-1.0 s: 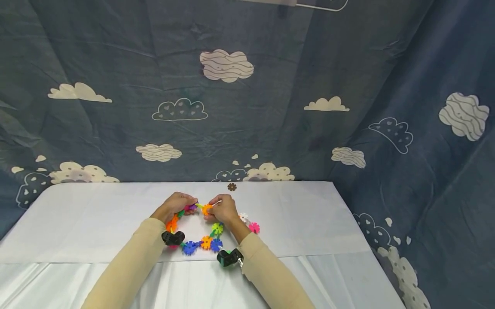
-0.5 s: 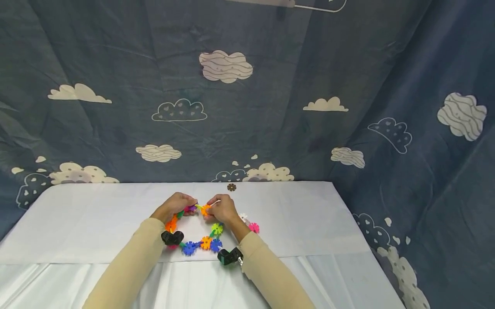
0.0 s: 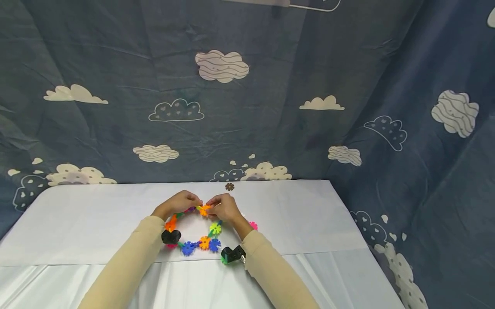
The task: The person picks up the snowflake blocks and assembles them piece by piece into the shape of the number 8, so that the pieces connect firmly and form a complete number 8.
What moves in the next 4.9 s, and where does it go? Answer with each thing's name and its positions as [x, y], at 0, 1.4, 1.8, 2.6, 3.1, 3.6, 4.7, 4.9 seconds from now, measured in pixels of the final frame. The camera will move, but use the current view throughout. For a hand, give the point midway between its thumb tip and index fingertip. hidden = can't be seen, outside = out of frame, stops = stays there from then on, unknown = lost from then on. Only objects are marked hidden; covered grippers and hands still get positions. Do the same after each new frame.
brown snowflake block: [230, 186] [230, 186] [230, 186] [229, 190] [224, 197] [212, 209] stops
right hand: [214, 208] [252, 226] [246, 205] [237, 190] [234, 197] [223, 211] [218, 213] [218, 212]

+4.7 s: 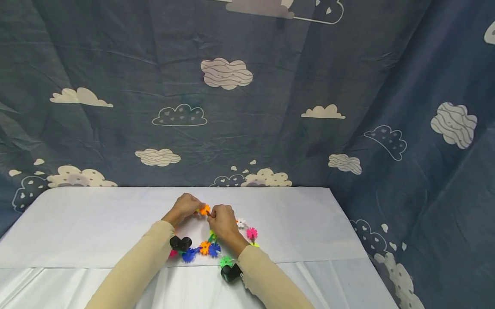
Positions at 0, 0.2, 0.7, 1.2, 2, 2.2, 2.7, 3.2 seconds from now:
multicolored snowflake block assembly: [211, 240] [212, 240] [213, 240] [219, 232] stops
left hand: [211, 207] [210, 207] [209, 207] [203, 212] [203, 222] [204, 222] [206, 222] [209, 222]
right hand: [219, 217] [218, 216] [255, 231] [251, 202] [233, 199] [229, 217] [228, 221] [227, 223]

